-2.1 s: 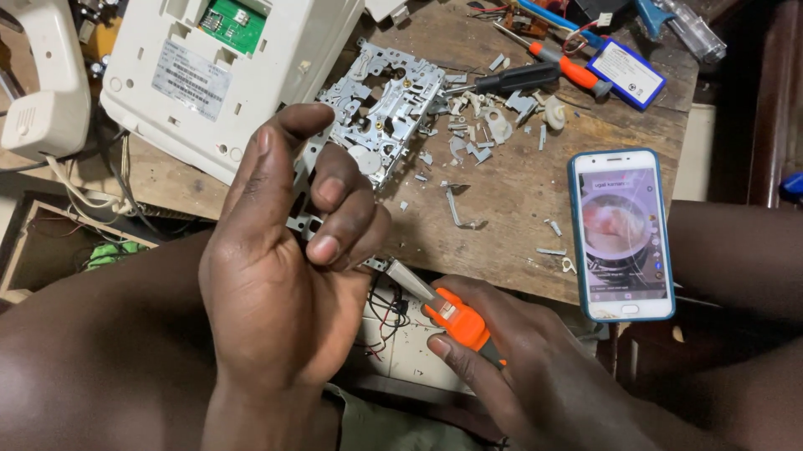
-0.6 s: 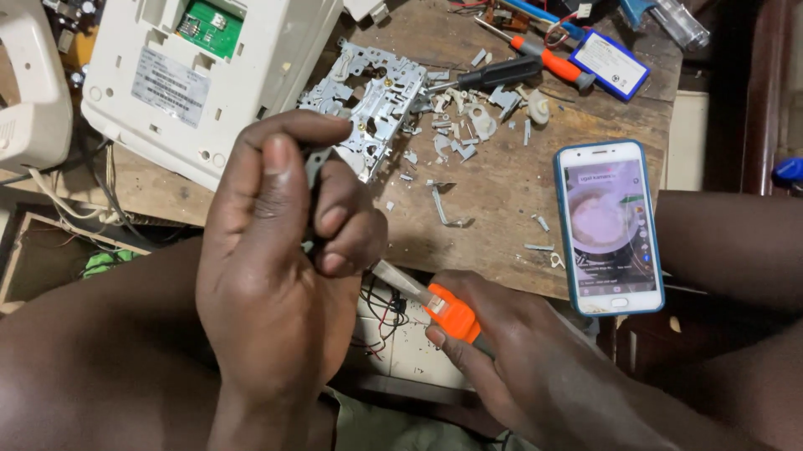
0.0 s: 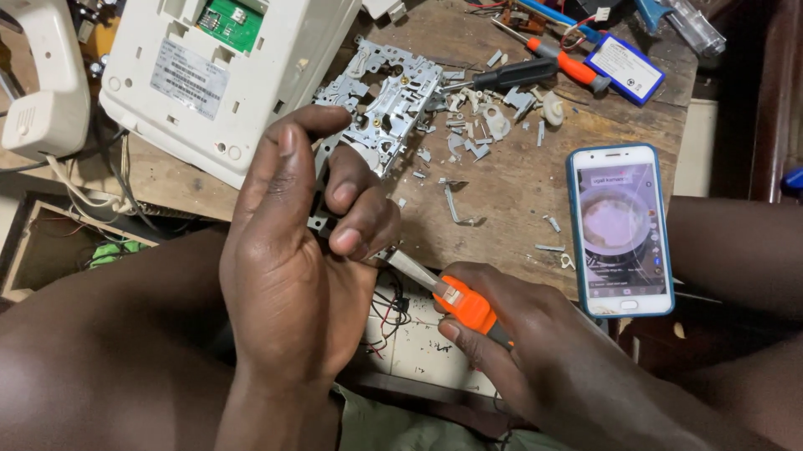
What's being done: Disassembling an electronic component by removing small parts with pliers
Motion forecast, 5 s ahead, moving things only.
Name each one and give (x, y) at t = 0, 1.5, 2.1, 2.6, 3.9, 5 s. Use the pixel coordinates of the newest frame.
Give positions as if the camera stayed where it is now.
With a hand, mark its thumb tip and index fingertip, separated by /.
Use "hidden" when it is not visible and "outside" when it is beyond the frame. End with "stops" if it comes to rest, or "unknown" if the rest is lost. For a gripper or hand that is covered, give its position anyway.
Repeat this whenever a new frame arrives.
orange-handled pliers: (457, 298) (470, 290) (482, 283) (499, 259) (505, 243) (516, 257)
L-shaped metal bracket: (319, 220) (373, 219) (377, 221) (382, 193) (411, 174) (438, 175)
left hand: (296, 134)/(339, 126) (321, 166)/(353, 137) (320, 162)/(335, 133) (356, 150)/(327, 80) (385, 178)/(376, 137) (409, 201)/(426, 180)
right hand: (445, 331)/(439, 284) (444, 319)/(435, 303) (452, 303)/(440, 284) (468, 283)/(466, 286) (493, 276)/(492, 253) (492, 278)/(504, 257)

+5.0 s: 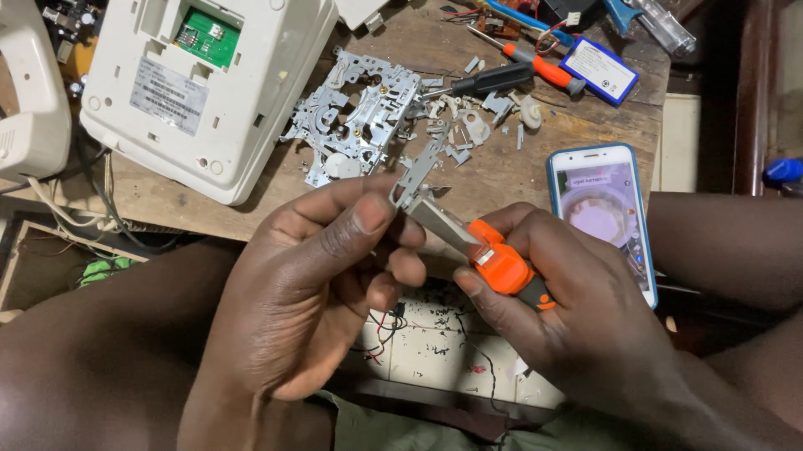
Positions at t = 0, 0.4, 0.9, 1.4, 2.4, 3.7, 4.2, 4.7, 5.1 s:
orange-handled pliers: (494, 261) (492, 252) (491, 239) (489, 235) (468, 265) (484, 304) (476, 312) (476, 314) (465, 303)
L-shaped metal bracket: (412, 183) (404, 170) (402, 158) (408, 161) (260, 119) (399, 180) (378, 203) (373, 228) (342, 172)
left hand: (382, 210)/(401, 188) (391, 201)/(383, 178) (383, 184)/(380, 163) (389, 190)/(388, 165) (243, 150)/(228, 130) (395, 206)/(344, 112) (415, 219)/(424, 170) (412, 225)/(416, 223) (336, 179)/(344, 105)
right hand: (471, 282)/(483, 260) (482, 279)/(498, 260) (471, 268)/(478, 246) (471, 264)/(483, 234) (452, 299)/(475, 284) (498, 326)/(489, 418) (458, 337)/(480, 410) (455, 348)/(485, 420) (456, 342)/(453, 399)

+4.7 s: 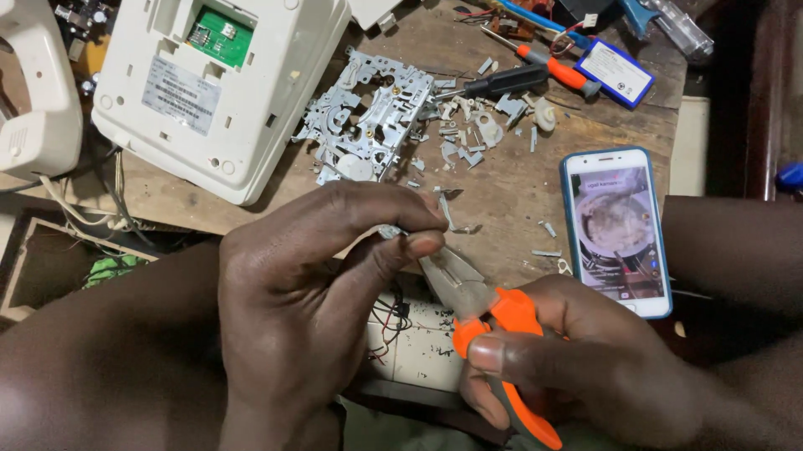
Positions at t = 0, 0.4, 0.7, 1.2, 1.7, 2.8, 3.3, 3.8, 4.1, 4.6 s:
orange-handled pliers: (489, 318) (478, 307) (475, 303) (489, 263) (497, 250) (501, 264) (465, 278) (467, 245) (482, 238) (362, 220)
L-shaped metal bracket: (390, 232) (360, 175) (382, 175) (417, 183) (422, 180) (398, 206) (387, 199) (344, 192) (377, 196) (427, 202)
left hand: (430, 229)/(434, 227) (356, 183)/(362, 107) (329, 171)/(340, 111) (387, 192)/(384, 178) (394, 195)/(402, 191) (358, 188)/(353, 176) (341, 178)/(331, 143) (306, 181)/(291, 134) (454, 215)/(473, 205) (333, 165)/(388, 190)
right hand: (469, 353)/(498, 426) (471, 347)/(465, 404) (459, 344)/(448, 372) (462, 297)/(468, 280) (469, 274)/(494, 253) (475, 275)/(492, 271) (448, 313)/(468, 294) (465, 304)/(459, 270) (465, 310)/(488, 245) (617, 196)/(657, 104)

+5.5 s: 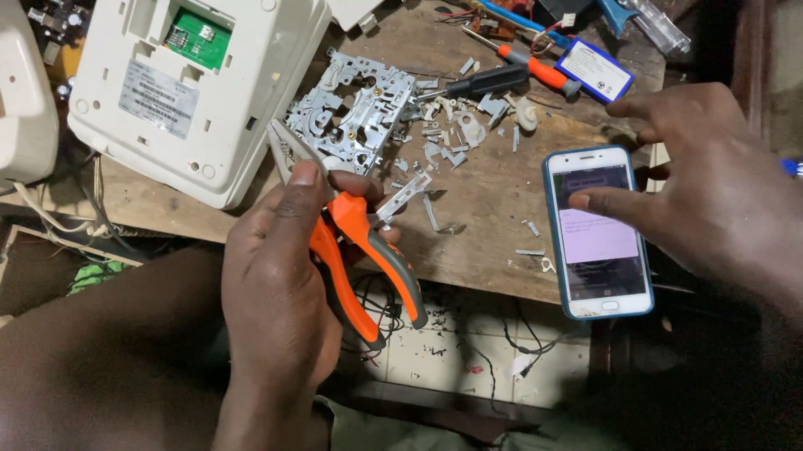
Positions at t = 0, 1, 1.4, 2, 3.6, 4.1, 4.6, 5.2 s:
orange-handled pliers: (339, 220) (438, 260) (440, 258) (441, 254) (471, 268) (474, 274) (468, 256) (444, 269)
L-shaped metal bracket: (401, 198) (467, 213) (349, 175) (358, 176) (352, 233) (352, 239) (377, 205) (334, 241)
left hand: (308, 169)/(361, 189) (409, 202)/(453, 204) (330, 178)/(309, 137) (343, 185)/(310, 145) unknown
right hand: (584, 203)/(622, 105) (434, 322)/(464, 343) (449, 320)/(429, 331) (441, 310)/(436, 311) (457, 299)/(465, 321) (458, 306)/(468, 330) (459, 289)/(446, 298) (449, 294)/(409, 290)

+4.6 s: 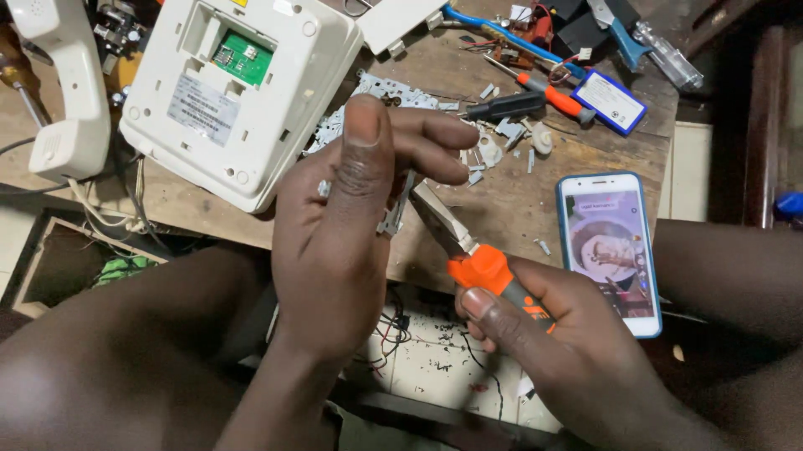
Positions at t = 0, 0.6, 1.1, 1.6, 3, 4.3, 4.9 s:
orange-handled pliers: (478, 266) (454, 276) (454, 277) (460, 273) (467, 287) (454, 285) (454, 284)
L-shaped metal bracket: (394, 213) (361, 239) (376, 233) (365, 239) (372, 257) (368, 243) (373, 251)
left hand: (359, 117)/(456, 177) (263, 238)/(405, 183) (313, 229)/(416, 193) (237, 178)/(370, 146) (362, 174)/(377, 231) (341, 169)/(360, 205) (345, 175)/(331, 234)
right hand: (467, 296)/(455, 305) (458, 299)/(419, 296) (452, 303)/(463, 334) (451, 295)/(486, 336) (464, 318)/(490, 339) (459, 306)/(452, 343) (446, 314)/(448, 317)

